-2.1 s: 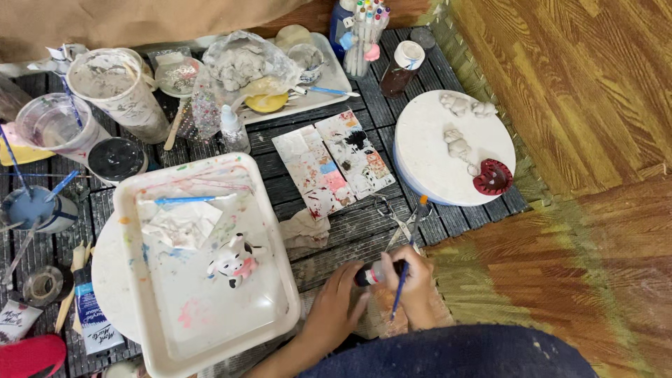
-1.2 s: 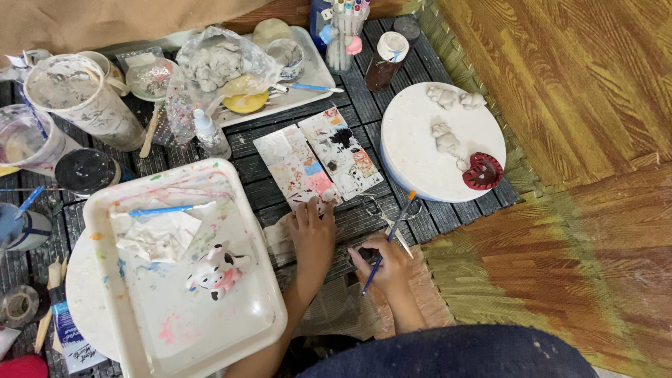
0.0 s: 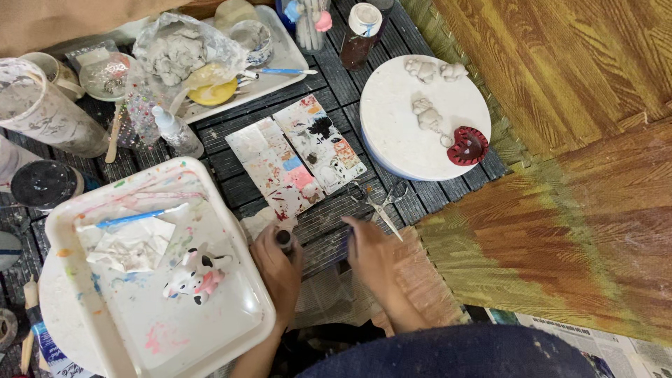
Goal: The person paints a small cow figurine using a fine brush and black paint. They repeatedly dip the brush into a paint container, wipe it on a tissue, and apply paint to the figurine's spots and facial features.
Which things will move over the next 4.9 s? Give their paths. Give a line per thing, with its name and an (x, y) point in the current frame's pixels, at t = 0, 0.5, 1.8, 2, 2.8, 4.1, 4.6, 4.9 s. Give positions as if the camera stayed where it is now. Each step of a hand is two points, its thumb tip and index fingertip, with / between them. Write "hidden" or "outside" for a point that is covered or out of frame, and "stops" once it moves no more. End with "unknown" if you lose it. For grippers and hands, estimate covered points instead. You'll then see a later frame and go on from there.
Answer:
dark blue paintbrush with orange bristles: (352, 240) (330, 229) hidden hidden hidden hidden hidden hidden
small crumpled tissue wad: hidden hidden (320, 191) (320, 186) (328, 186) (329, 180) (316, 191) (314, 191)
left hand: (294, 240)/(274, 226) (334, 281)/(335, 275) (340, 242)/(321, 222) stops
right hand: (349, 232)/(345, 222) (368, 190)/(370, 181) (332, 193)/(322, 188) (334, 188)/(322, 180) (327, 190)/(329, 184) (326, 182)/(335, 186) (322, 194)/(335, 192) (322, 195)/(335, 193)

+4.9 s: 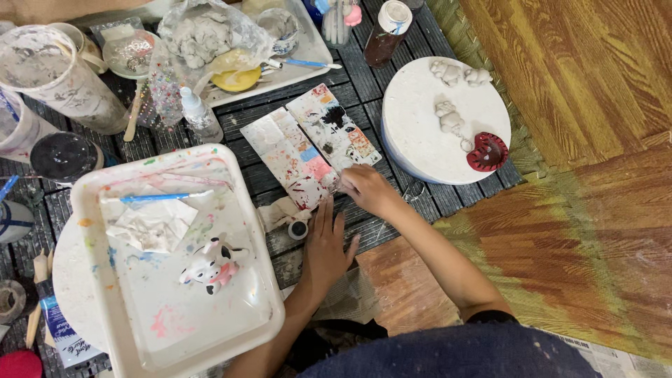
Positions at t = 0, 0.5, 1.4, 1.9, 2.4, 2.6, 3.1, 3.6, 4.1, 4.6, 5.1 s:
small crumpled tissue wad: (334, 183) (349, 175) (344, 181) (342, 180) (349, 175) (341, 184) (338, 183) (350, 176) (350, 176) (341, 179) (337, 185)

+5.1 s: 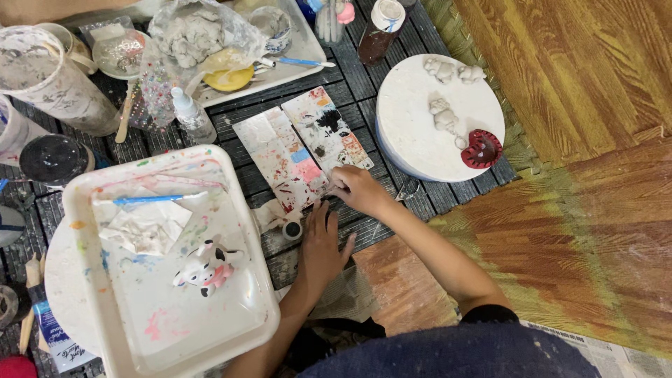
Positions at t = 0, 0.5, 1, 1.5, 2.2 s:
small crumpled tissue wad: (330, 187) (329, 181) (324, 186) (332, 179) (349, 141)
right hand: (332, 191)/(343, 186) (335, 181)/(333, 180) (330, 188)/(335, 185) (331, 183)/(339, 182) (353, 135)/(365, 134)

